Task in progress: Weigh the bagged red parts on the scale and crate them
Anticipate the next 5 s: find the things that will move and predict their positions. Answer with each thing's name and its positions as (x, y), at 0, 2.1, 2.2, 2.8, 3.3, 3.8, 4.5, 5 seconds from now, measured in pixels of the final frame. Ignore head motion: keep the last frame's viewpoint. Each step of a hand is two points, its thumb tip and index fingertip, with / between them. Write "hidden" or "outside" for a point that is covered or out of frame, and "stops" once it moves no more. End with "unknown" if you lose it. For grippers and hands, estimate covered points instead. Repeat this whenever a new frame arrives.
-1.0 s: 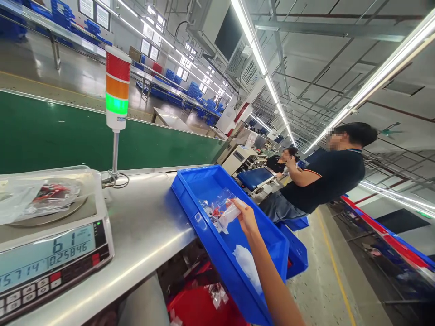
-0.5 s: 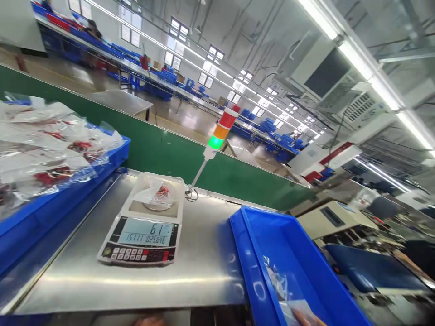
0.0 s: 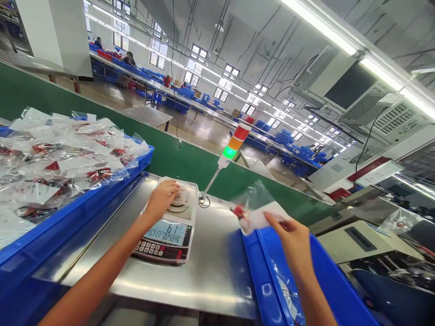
clear bag of red parts: (175, 191) (98, 247) stops
clear bag of red parts: (257, 210) hidden (34, 145) hidden hidden hidden hidden hidden
clear bag of red parts: hidden (177, 196) (169, 198) (179, 200) (179, 200) (183, 187) (168, 287) (170, 292)
clear bag of red parts: hidden hidden hidden hidden (279, 269) (257, 212) (176, 193) (176, 193)
right hand: (266, 218)/(264, 219) (185, 201)/(180, 192) (177, 201)/(174, 191) unknown

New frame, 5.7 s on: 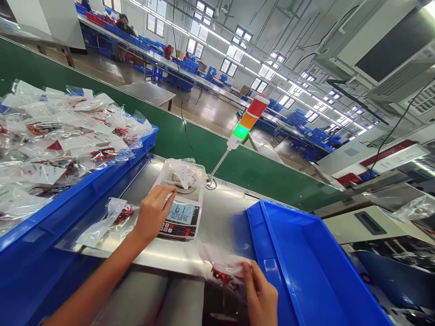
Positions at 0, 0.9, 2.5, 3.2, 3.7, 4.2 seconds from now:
clear bag of red parts: (225, 271) (182, 176) (173, 150) hidden hidden hidden
clear bag of red parts: (183, 174) (110, 128) hidden hidden hidden hidden
clear bag of red parts: hidden hidden hidden (296, 256) (296, 255) (280, 257)
left hand: (173, 191)/(178, 190) (80, 108)/(84, 112) (91, 230)/(97, 229) (146, 186)/(148, 186) (120, 218)/(122, 219) (137, 210)/(140, 208)
right hand: (246, 266)/(243, 262) (202, 179)/(193, 177) (186, 143)/(183, 147) (274, 199)/(272, 197) (282, 261)/(278, 256) (283, 273)/(280, 257)

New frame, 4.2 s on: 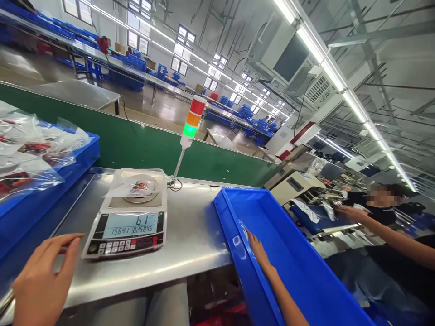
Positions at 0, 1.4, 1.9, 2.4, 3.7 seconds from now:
clear bag of red parts: (245, 233) (137, 188) (137, 188) (143, 187) hidden
clear bag of red parts: hidden hidden (251, 222) (221, 189) (139, 189)
left hand: (75, 243)/(82, 239) (76, 291)/(84, 272) (116, 213)/(124, 210) (143, 184)/(146, 186) outside

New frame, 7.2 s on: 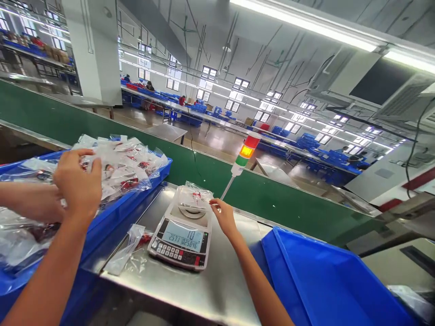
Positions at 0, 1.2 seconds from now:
right hand: (212, 205)/(209, 205) (237, 250)/(233, 240)

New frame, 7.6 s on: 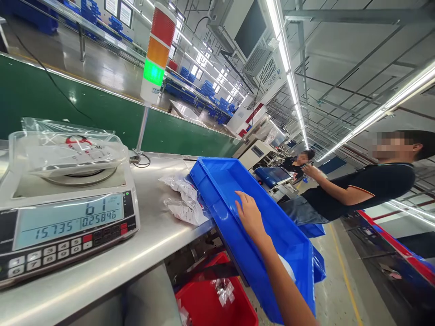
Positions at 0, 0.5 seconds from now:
right hand: (232, 203)/(228, 195) (181, 197)/(186, 183)

